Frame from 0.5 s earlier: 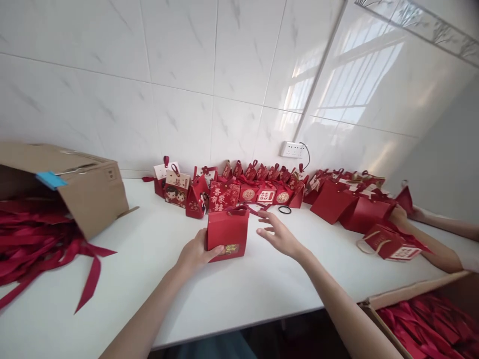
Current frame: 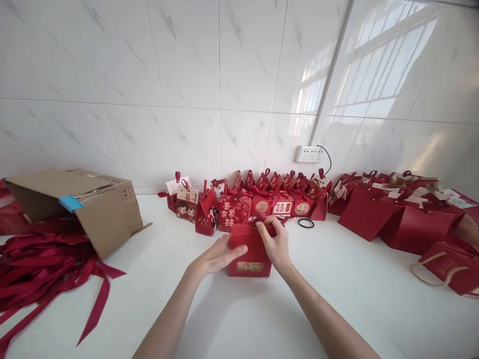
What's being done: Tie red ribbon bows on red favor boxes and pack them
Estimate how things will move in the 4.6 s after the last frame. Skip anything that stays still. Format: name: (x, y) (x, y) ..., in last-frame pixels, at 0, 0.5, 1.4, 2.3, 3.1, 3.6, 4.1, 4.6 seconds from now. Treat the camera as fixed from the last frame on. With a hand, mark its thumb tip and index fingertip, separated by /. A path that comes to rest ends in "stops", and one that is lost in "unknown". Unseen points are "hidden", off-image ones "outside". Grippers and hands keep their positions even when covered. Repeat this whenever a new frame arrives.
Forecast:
red tapered favor box with gold label: (250, 251) (246, 269) (244, 274) (244, 276) (244, 275) (244, 276) (262, 234) (254, 231)
left hand: (247, 246)/(245, 235) (241, 248)/(245, 246) (238, 249)/(252, 240) (239, 252)/(251, 238) (239, 248)/(249, 238) (239, 248)/(245, 242) (256, 257)/(236, 221) (234, 230)/(235, 230)
right hand: (259, 221)/(261, 227) (255, 244)/(258, 243) (253, 249)/(252, 248) (252, 248)/(251, 250) (251, 247)/(249, 250) (248, 247)/(248, 250) (295, 216)/(294, 221) (280, 217)/(272, 215)

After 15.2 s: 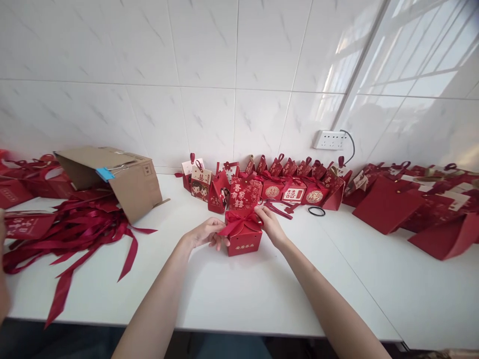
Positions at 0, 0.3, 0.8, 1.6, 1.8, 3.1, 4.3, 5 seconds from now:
small square red favor box with gold lettering: (243, 237) (244, 238) (246, 228) (245, 234) (246, 239) (247, 244) stops
red satin ribbon: (242, 220) (244, 221) (243, 212) (249, 219) (255, 229) (249, 230) (249, 229) (255, 226)
left hand: (231, 228)/(224, 238) (232, 231)/(223, 239) (172, 206)/(171, 217) (240, 222)/(239, 212) (238, 221)/(236, 209) (245, 227)/(247, 232) (243, 223)/(243, 227) (213, 236)/(206, 236)
right hand: (254, 207)/(254, 213) (254, 210)/(259, 219) (302, 202)/(306, 211) (281, 214)/(279, 203) (319, 201)/(282, 217) (253, 229)/(251, 233) (255, 228)/(253, 228) (268, 227)/(269, 226)

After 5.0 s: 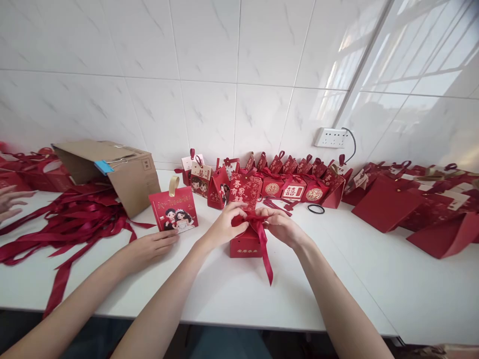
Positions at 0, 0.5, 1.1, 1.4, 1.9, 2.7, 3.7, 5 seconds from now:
red satin ribbon: (254, 221) (253, 211) (251, 215) (257, 199) (256, 169) (263, 167) (255, 169) (262, 170)
left hand: (212, 230)/(205, 230) (228, 203)/(227, 203) (200, 192)/(201, 194) (228, 175)/(228, 166) (248, 161)/(246, 168) (264, 163)/(264, 166) (255, 154)/(260, 162) (260, 165)/(260, 179)
right hand: (268, 223)/(268, 222) (303, 192)/(300, 204) (305, 195)/(309, 204) (286, 167)/(292, 177) (264, 163)/(268, 156) (267, 170)/(266, 176) (264, 176)/(257, 177) (272, 160)/(280, 144)

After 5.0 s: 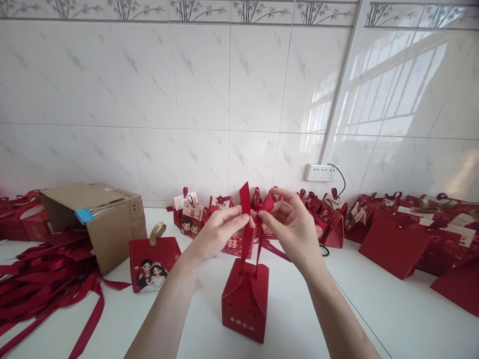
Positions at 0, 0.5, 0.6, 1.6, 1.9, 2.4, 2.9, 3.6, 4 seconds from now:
small square red favor box with gold lettering: (245, 304) (248, 300) (253, 302) (255, 308) (238, 337) (234, 345) outside outside outside
red satin ribbon: (252, 220) (256, 220) (258, 236) (254, 300) (233, 332) (227, 334) outside outside outside
left hand: (249, 215)/(251, 230) (244, 215)/(248, 224) (230, 224)/(234, 230) (241, 312)/(224, 327) (211, 334)/outside (202, 333)/(185, 357) outside outside outside
right hand: (261, 210)/(269, 191) (283, 204)/(290, 201) (305, 221)/(315, 220) (268, 301)/(278, 319) (262, 336)/outside (257, 334)/(264, 355) outside outside (225, 354)/(221, 340)

